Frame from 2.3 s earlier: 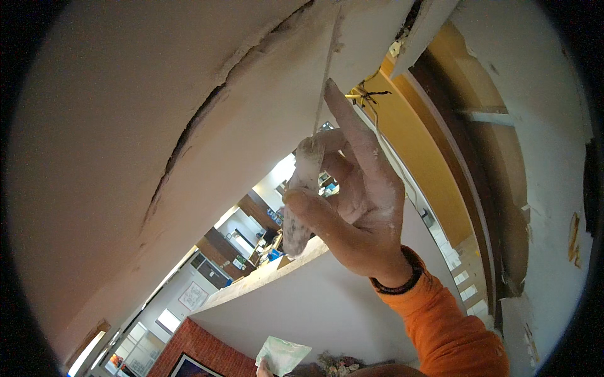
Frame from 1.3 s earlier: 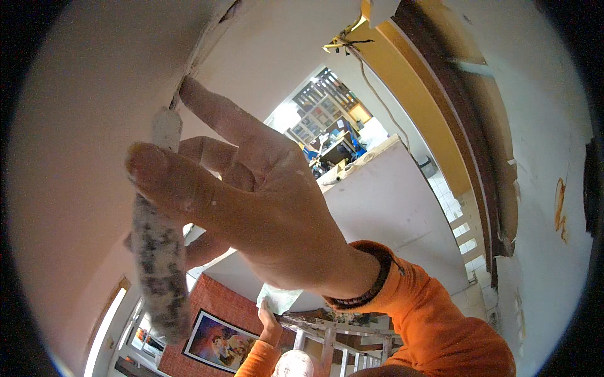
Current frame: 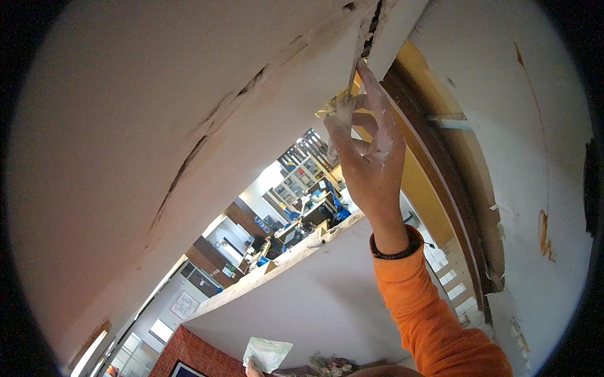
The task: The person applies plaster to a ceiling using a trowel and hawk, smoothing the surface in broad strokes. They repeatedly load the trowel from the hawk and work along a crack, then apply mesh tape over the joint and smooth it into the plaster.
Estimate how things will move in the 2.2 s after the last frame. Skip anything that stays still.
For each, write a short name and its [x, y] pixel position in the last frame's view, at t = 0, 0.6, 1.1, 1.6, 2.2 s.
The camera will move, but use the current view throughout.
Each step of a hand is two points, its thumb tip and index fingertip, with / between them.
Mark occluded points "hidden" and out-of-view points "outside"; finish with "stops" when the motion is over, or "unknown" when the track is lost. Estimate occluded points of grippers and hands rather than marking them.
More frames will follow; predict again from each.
metal putty knife: [348, 94] [321, 88] [284, 115] [229, 169] [192, 228]
right hand: [328, 122]/[358, 72] [309, 123]/[329, 69] [277, 154]/[294, 92] [227, 203]/[242, 143] [205, 256]/[196, 208]

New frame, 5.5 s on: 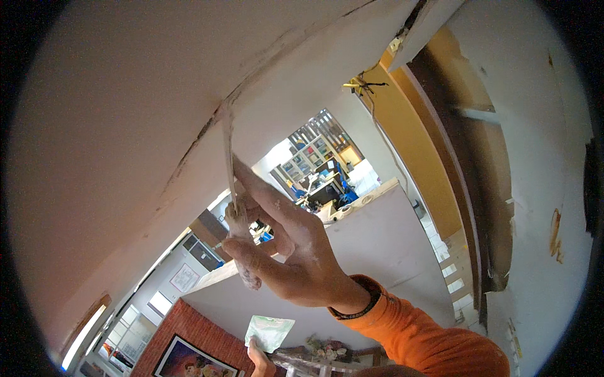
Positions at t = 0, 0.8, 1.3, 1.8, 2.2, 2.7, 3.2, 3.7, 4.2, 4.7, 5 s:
metal putty knife: [234, 198] [210, 225] [260, 133] [272, 138] [288, 171] [276, 304] [288, 323] [288, 336] [300, 335] [277, 348] [270, 327]
green plastic plaster hawk: [268, 333] [270, 332] [273, 334] [275, 333] [275, 331] [266, 337] [248, 352] [269, 362] [219, 350] [231, 357] [242, 357]
left hand: [249, 340]/[254, 334] [253, 337]/[258, 332] [253, 338]/[258, 335] [254, 339]/[259, 335] [255, 338]/[261, 333] [243, 330]/[252, 322] [222, 345]/[237, 340] [244, 351]/[256, 346] [207, 360]/[200, 356] [240, 376]/[226, 366] outside/[228, 366]
right hand: [232, 244]/[243, 158] [221, 267]/[216, 196] [255, 151]/[259, 117] [288, 157]/[268, 123] [305, 194]/[290, 162] [293, 311]/[271, 298] [308, 321]/[284, 318] [299, 327]/[293, 336] [310, 333]/[315, 337] [285, 348]/[285, 349] [277, 326]/[275, 332]

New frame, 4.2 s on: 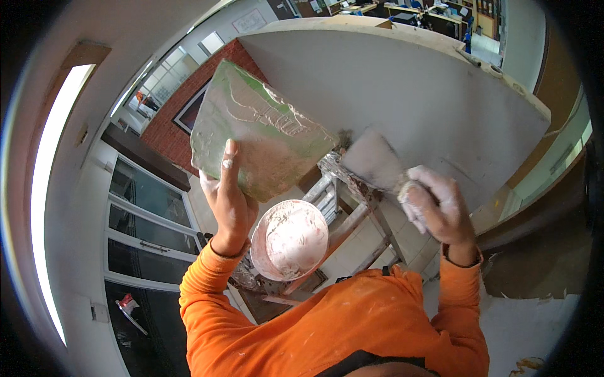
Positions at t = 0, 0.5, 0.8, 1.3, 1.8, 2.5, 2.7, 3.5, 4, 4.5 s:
metal putty knife: [392, 175] [352, 176] [383, 151] [334, 181] [368, 175] [368, 152] [545, 77] hidden hidden hidden
green plastic plaster hawk: [257, 132] [272, 158] [291, 164] [274, 162] [207, 154] [251, 148] [243, 105] [266, 126] [268, 131] hidden
left hand: [229, 149]/[221, 133] [271, 198]/[256, 173] [280, 207]/[259, 174] [274, 205]/[257, 178] [202, 203]/[169, 180] [228, 185]/[208, 164] [226, 123]/[230, 114] [246, 126]/[254, 120] [250, 129]/[261, 123] [262, 134]/[272, 129]
right hand: [410, 188]/[405, 191] [367, 188]/[360, 182] [404, 166]/[379, 162] [351, 195]/[344, 188] [389, 182]/[367, 184] [399, 174]/[369, 158] [550, 131]/[526, 66] unknown

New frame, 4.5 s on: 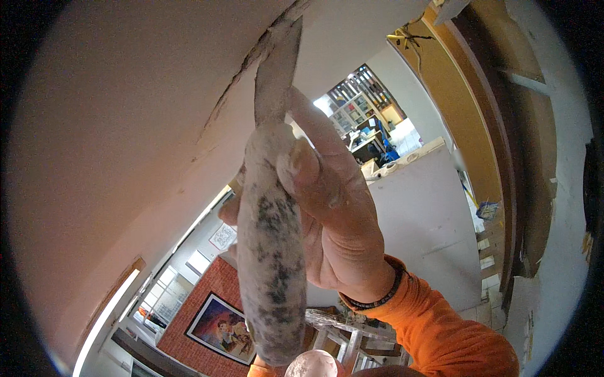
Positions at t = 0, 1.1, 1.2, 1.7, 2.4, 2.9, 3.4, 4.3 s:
metal putty knife: [271, 137] [177, 199] [213, 208] [278, 175] [274, 285] [279, 348] [316, 376] [321, 376]
green plastic plaster hawk: hidden hidden [257, 325] [262, 320] [246, 324] [260, 364] outside outside
left hand: [261, 320]/[268, 315] [248, 322]/[257, 315] [251, 322]/[258, 316] [253, 323]/[255, 319] [223, 333]/[230, 329] [243, 370]/[253, 363] outside [253, 376]/[252, 373]
right hand: [296, 159]/[274, 91] [204, 241]/[212, 143] [241, 237]/[244, 143] [275, 204]/[279, 144] [287, 292]/[271, 277] [287, 349]/[271, 335] outside/[324, 376] [368, 218]/[370, 215]

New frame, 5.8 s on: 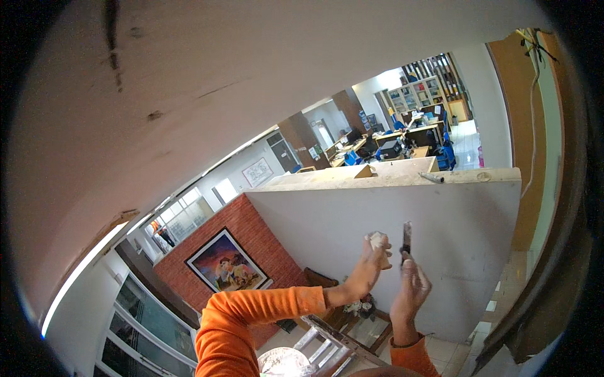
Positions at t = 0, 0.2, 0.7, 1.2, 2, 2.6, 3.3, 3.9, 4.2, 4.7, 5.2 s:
roll of mesh tape: [378, 245] [371, 247] [352, 233] [345, 237] [411, 249] [446, 182] hidden hidden hidden hidden hidden
small utility cutter blade: [407, 241] [433, 251] [430, 283] [375, 296] [450, 331] [475, 320] hidden hidden hidden hidden hidden
left hand: [380, 238]/[382, 237] [365, 227]/[381, 237] [350, 223]/[371, 224] [319, 226]/[341, 208] [322, 229]/[334, 222] [240, 181]/[234, 180] [190, 173]/[181, 159] [179, 150]/[174, 147] [185, 149]/[192, 154] [182, 150]/[230, 152] [179, 147]/[240, 145]
right hand: [405, 262]/[406, 253] [427, 267]/[437, 257] [402, 283]/[419, 271] [331, 287]/[348, 274] [387, 352]/[417, 305] [469, 309]/[488, 291] unknown

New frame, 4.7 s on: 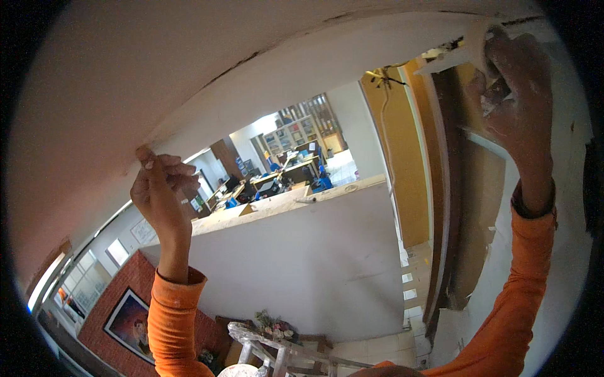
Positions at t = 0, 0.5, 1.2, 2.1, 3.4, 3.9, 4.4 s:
roll of mesh tape: [489, 49] [501, 61] hidden hidden hidden hidden hidden
small utility cutter blade: [494, 94] [509, 109] [530, 74] hidden hidden hidden hidden
left hand: [147, 157]/[175, 161] [145, 154]/[181, 157] [148, 156]/[168, 155] [132, 160]/[151, 154] [119, 157]/[145, 157] [116, 160]/[139, 158] [111, 155]/[138, 152]
right hand: [490, 73]/[485, 45] [478, 85]/[499, 61] [509, 50]/[527, 57] [510, 46]/[524, 42] unknown

